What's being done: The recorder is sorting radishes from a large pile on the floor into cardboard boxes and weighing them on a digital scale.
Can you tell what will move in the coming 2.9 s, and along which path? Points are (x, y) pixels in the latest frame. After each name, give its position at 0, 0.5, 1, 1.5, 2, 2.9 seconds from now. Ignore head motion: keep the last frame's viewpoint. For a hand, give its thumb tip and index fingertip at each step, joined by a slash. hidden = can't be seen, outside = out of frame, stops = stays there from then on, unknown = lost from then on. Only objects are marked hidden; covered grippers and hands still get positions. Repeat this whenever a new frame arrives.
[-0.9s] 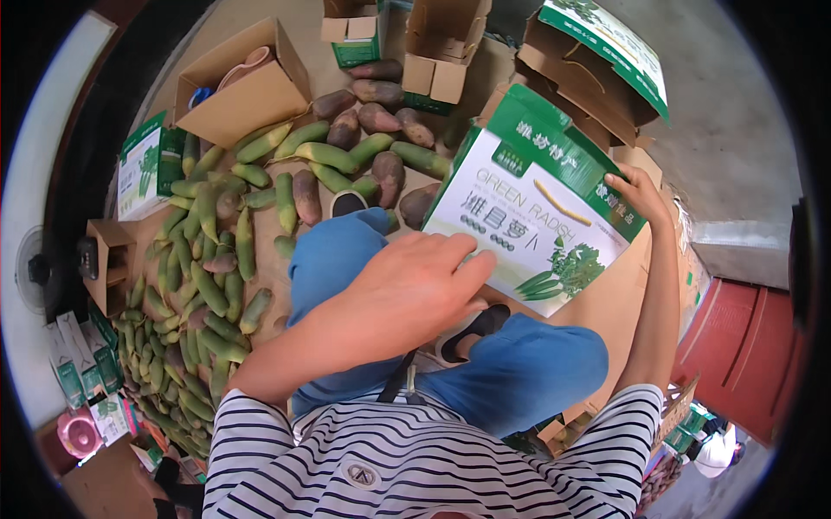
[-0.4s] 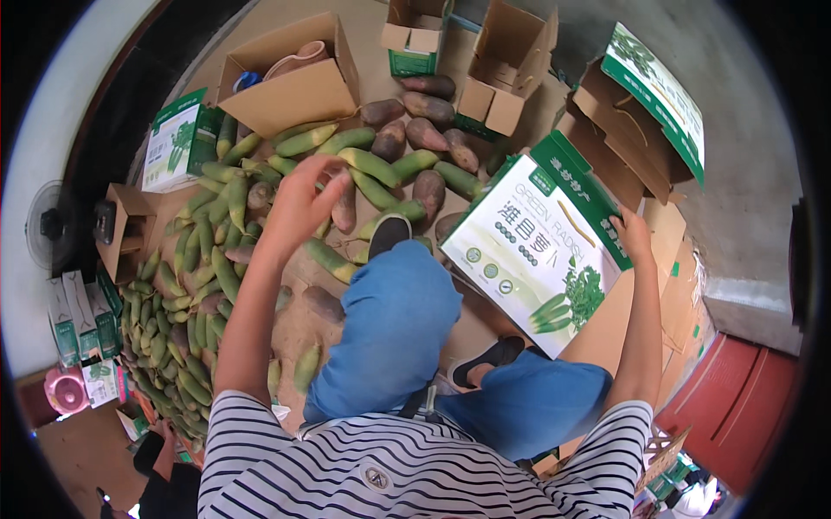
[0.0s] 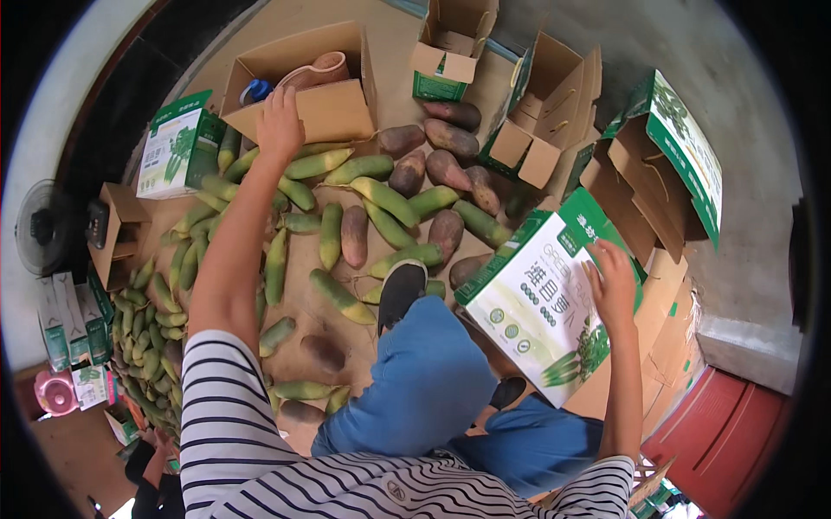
open brown cardboard box: (301, 88) (295, 86) (290, 93) (301, 100) (333, 99) (342, 106)
left hand: (296, 120)/(291, 89) (298, 127)/(295, 121) (296, 146)/(294, 139) (302, 128)/(287, 127) (302, 132)/(288, 131) (320, 134)/(307, 115)
right hand: (593, 266)/(595, 247) (446, 196)/(437, 180) (391, 184)/(381, 175) (338, 159)/(340, 160) (328, 163)/(330, 156) (334, 164)/(335, 160)

